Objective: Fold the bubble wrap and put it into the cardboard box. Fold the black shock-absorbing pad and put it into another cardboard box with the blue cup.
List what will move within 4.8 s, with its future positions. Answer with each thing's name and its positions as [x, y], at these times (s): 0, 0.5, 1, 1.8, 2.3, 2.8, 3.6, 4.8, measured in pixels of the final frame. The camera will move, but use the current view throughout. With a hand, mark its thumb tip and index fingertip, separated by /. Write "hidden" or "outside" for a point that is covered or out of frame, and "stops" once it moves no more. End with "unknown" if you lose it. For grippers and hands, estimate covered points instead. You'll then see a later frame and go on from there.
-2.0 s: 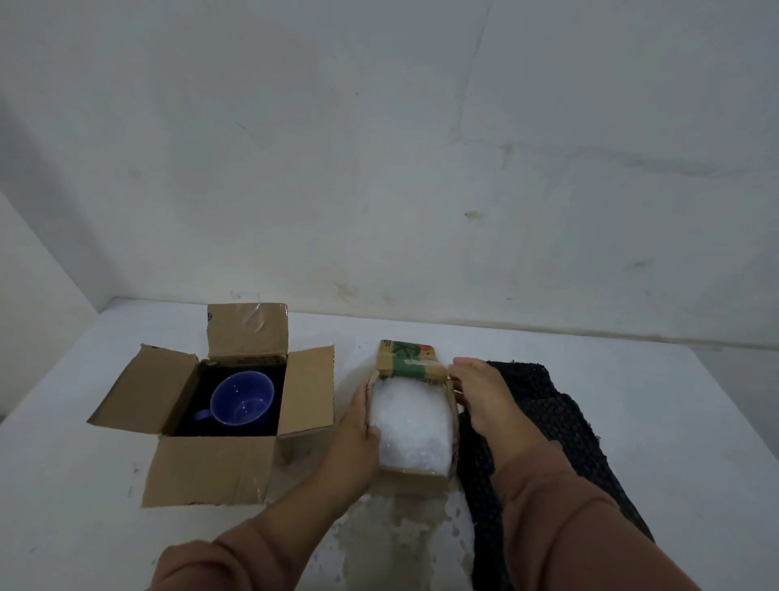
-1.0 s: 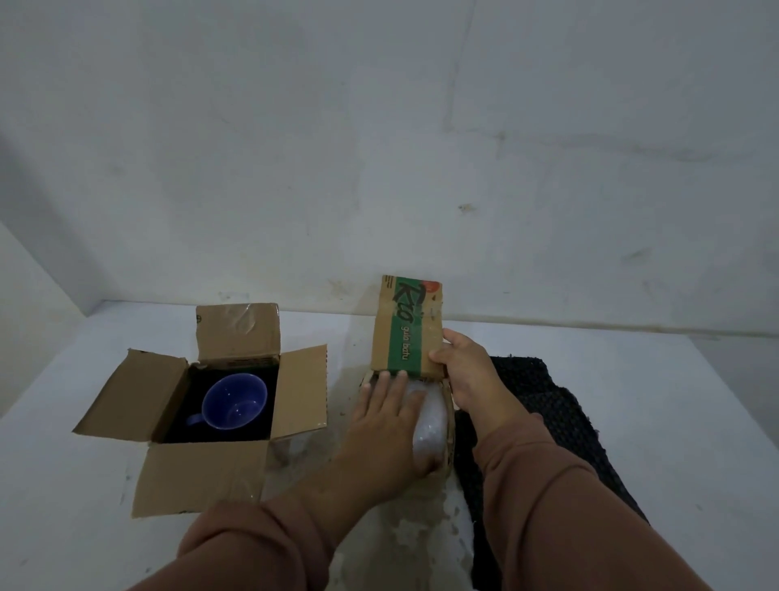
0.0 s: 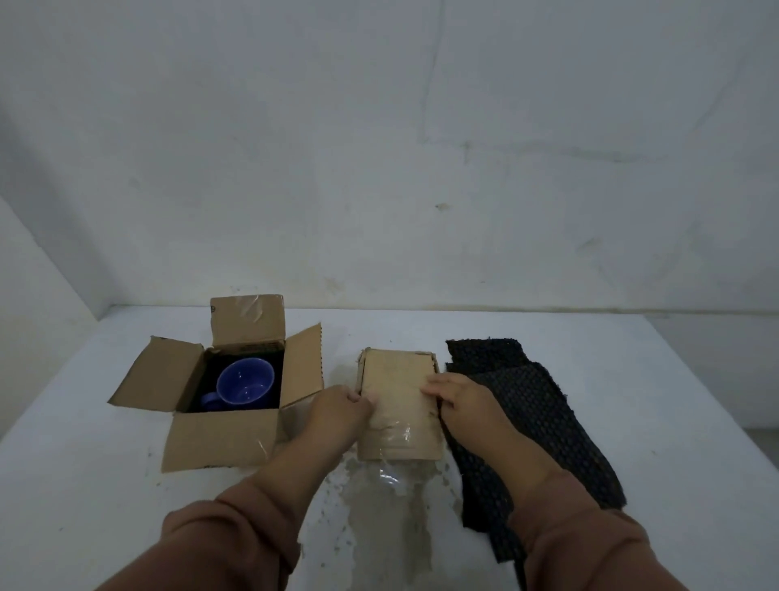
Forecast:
small cardboard box with lid: [399, 412] [396, 407] [396, 397] [398, 394] [401, 397] [394, 403] stops
black shock-absorbing pad: [536, 433] [536, 433] [536, 433] [536, 433] [536, 433] [514, 436] [452, 391] [284, 337]
left hand: [376, 393]/[365, 409] [370, 405]/[358, 417] [383, 434]/[389, 387] [372, 478]/[378, 410] [418, 447]/[410, 396] [482, 471]/[475, 477] [399, 350]/[422, 356] [158, 315]/[176, 313]
right hand: [444, 397]/[425, 381] [418, 411]/[419, 393] [405, 467]/[410, 420] [400, 434]/[401, 404] [471, 455]/[468, 422] [495, 491]/[509, 505] [498, 393]/[506, 400] [220, 279]/[274, 273]

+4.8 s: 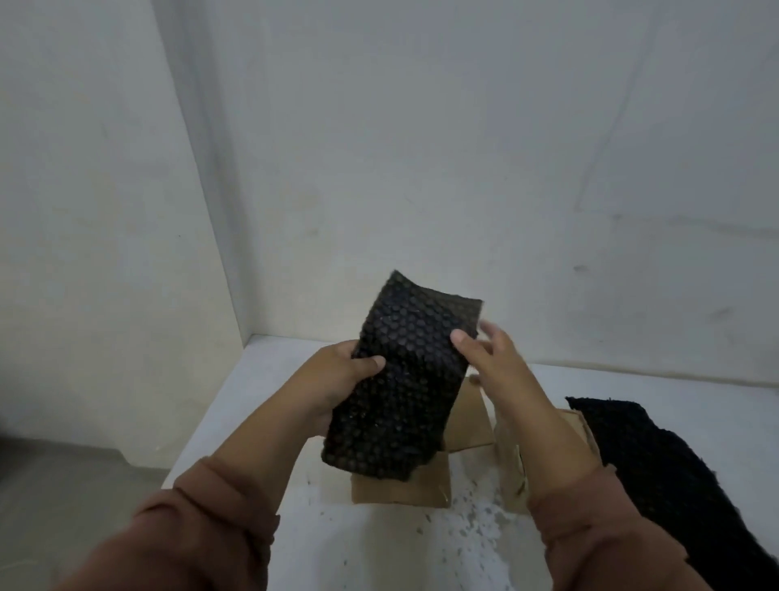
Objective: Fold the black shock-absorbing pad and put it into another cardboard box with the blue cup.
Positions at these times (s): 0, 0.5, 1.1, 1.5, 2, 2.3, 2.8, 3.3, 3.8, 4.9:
open cardboard box with blue cup: [408, 451] [408, 451] [408, 451] [408, 451] [408, 451] [408, 451] [408, 451] [401, 429] [396, 432] [393, 432]
black shock-absorbing pad: [402, 378] [403, 422] [400, 391] [402, 413] [407, 397] [417, 432] [416, 440] [398, 445] [378, 445] hidden
left hand: [386, 356]/[395, 356] [368, 409]/[389, 394] [365, 400]/[366, 384] [374, 400]/[395, 391] [393, 393]/[388, 365] [398, 430]/[402, 419] [393, 433]/[407, 427] [379, 420]/[386, 420] [368, 421]/[376, 412] [458, 417]/[468, 418]
right hand: [444, 330]/[462, 324] [428, 403]/[414, 400] [439, 381]/[414, 387] [426, 415]/[409, 398] [420, 394]/[419, 368] [440, 407]/[417, 404] [427, 420]/[410, 421] [410, 432]/[408, 421] [390, 432]/[384, 427] [528, 416]/[515, 417]

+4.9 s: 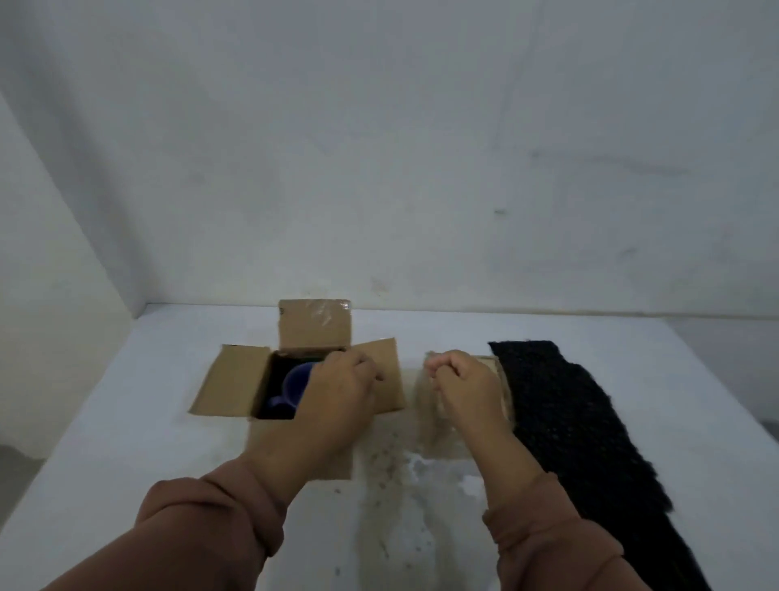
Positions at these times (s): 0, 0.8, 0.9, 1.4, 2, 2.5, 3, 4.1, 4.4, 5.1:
black shock-absorbing pad: [572, 424] [581, 429] [579, 432] [583, 435] [572, 436] [408, 390] [326, 379] [312, 394] [314, 368] [315, 371]
left hand: [369, 377]/[382, 375] [565, 445]/[540, 459] [566, 433]/[531, 439] [569, 409]/[555, 415] [571, 387]/[571, 389] [383, 347]/[385, 341] [315, 365]/[308, 302] [271, 378]/[267, 354] [281, 387]/[294, 347] [276, 373]/[278, 352]
right hand: [440, 368]/[425, 371] [572, 469]/[572, 482] [570, 470]/[585, 483] [599, 457]/[591, 472] [611, 408]/[600, 423] [474, 380]/[474, 361] [383, 326]/[362, 320] [332, 360]/[329, 341] [338, 366]/[332, 344] [335, 366]/[326, 333]

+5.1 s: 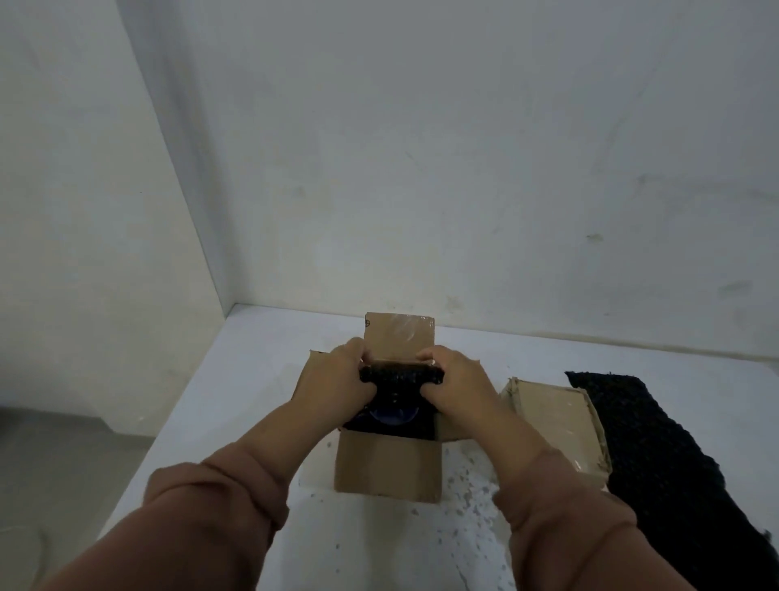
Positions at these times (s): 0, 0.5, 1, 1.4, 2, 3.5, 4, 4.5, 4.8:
black shock-absorbing pad: [666, 459] [666, 459] [666, 459] [666, 459] [666, 459] [666, 459] [655, 465] [668, 463] [588, 415]
left hand: [366, 386]/[369, 365] [393, 377]/[393, 360] [399, 389]/[424, 370] [394, 398]/[417, 388] [396, 393]/[400, 376] [543, 422]/[548, 395] [650, 524]/[637, 504] [671, 450]/[665, 449] [623, 380]/[626, 379]
right hand: [424, 385]/[414, 350] [416, 385]/[425, 382] [430, 369]/[432, 364] [425, 376]/[419, 370] [418, 389]/[414, 382] [585, 407]/[572, 397] [645, 517]/[645, 513] [704, 487]/[681, 491] [672, 409]/[671, 423]

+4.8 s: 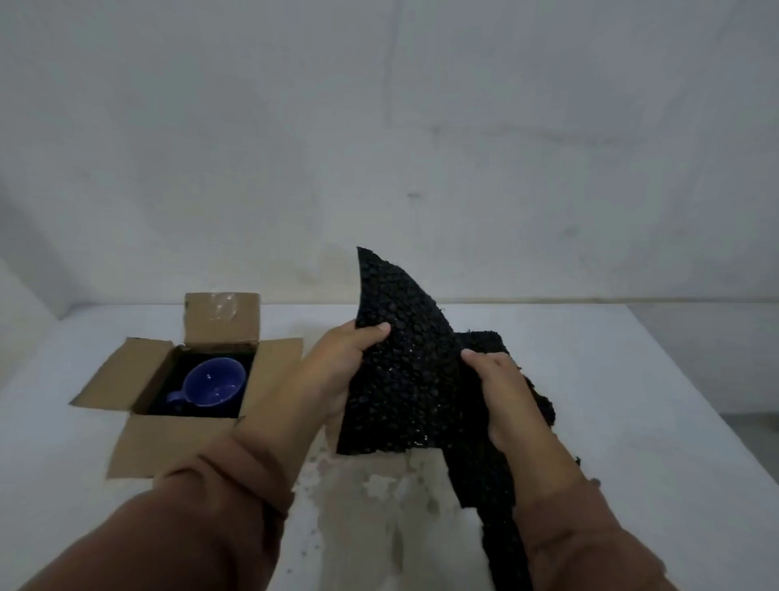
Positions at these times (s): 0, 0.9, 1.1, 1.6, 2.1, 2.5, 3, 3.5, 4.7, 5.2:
black shock-absorbing pad: [408, 372] [169, 337] [185, 328] [177, 416] [196, 349] [190, 352] [193, 364] [201, 364] [193, 387] [195, 386]
left hand: [389, 330]/[400, 329] [122, 317]/[126, 317] [106, 314]/[128, 306] [108, 384]/[133, 379] [117, 361]/[121, 341] [149, 353]/[129, 338] [164, 353]/[155, 364] [143, 372]/[165, 360] [138, 384]/[174, 348] [143, 382]/[174, 347]
right hand: [457, 353]/[461, 367] [140, 280]/[129, 267] [157, 296]/[198, 284] [196, 382]/[137, 388] [182, 352]/[160, 336] [143, 342]/[154, 335] [134, 376]/[157, 342] [170, 349]/[189, 345] [176, 367]/[189, 351] [179, 378]/[180, 360]

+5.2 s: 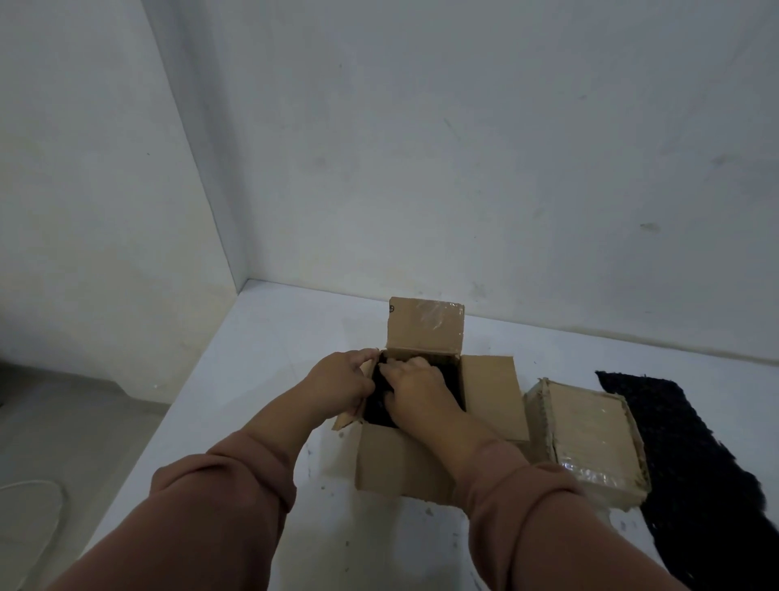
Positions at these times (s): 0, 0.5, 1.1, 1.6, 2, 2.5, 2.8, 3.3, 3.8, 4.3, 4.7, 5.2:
black shock-absorbing pad: [704, 475] [704, 475] [704, 475] [704, 475] [704, 475] [704, 475] [703, 505] [728, 513] [618, 395] [447, 390] [436, 332] [424, 382]
left hand: [363, 388]/[380, 352] [368, 381]/[380, 346] [378, 384]/[377, 373] [402, 371]/[374, 372] [387, 373]/[378, 363] [526, 405]/[528, 396] [697, 527]/[700, 518] [765, 490]/[739, 516] [626, 376]/[634, 397] [421, 387]/[406, 330] [368, 333]/[374, 330] [388, 395]/[427, 365]
right hand: [389, 387]/[382, 365] [385, 387]/[381, 373] [468, 390]/[466, 358] [458, 377]/[456, 365] [459, 376]/[454, 364] [559, 408]/[543, 397] [672, 524]/[675, 513] [748, 522]/[736, 530] [696, 423]/[734, 424] [504, 389]/[488, 353] [503, 350]/[497, 344] [470, 427]/[464, 425]

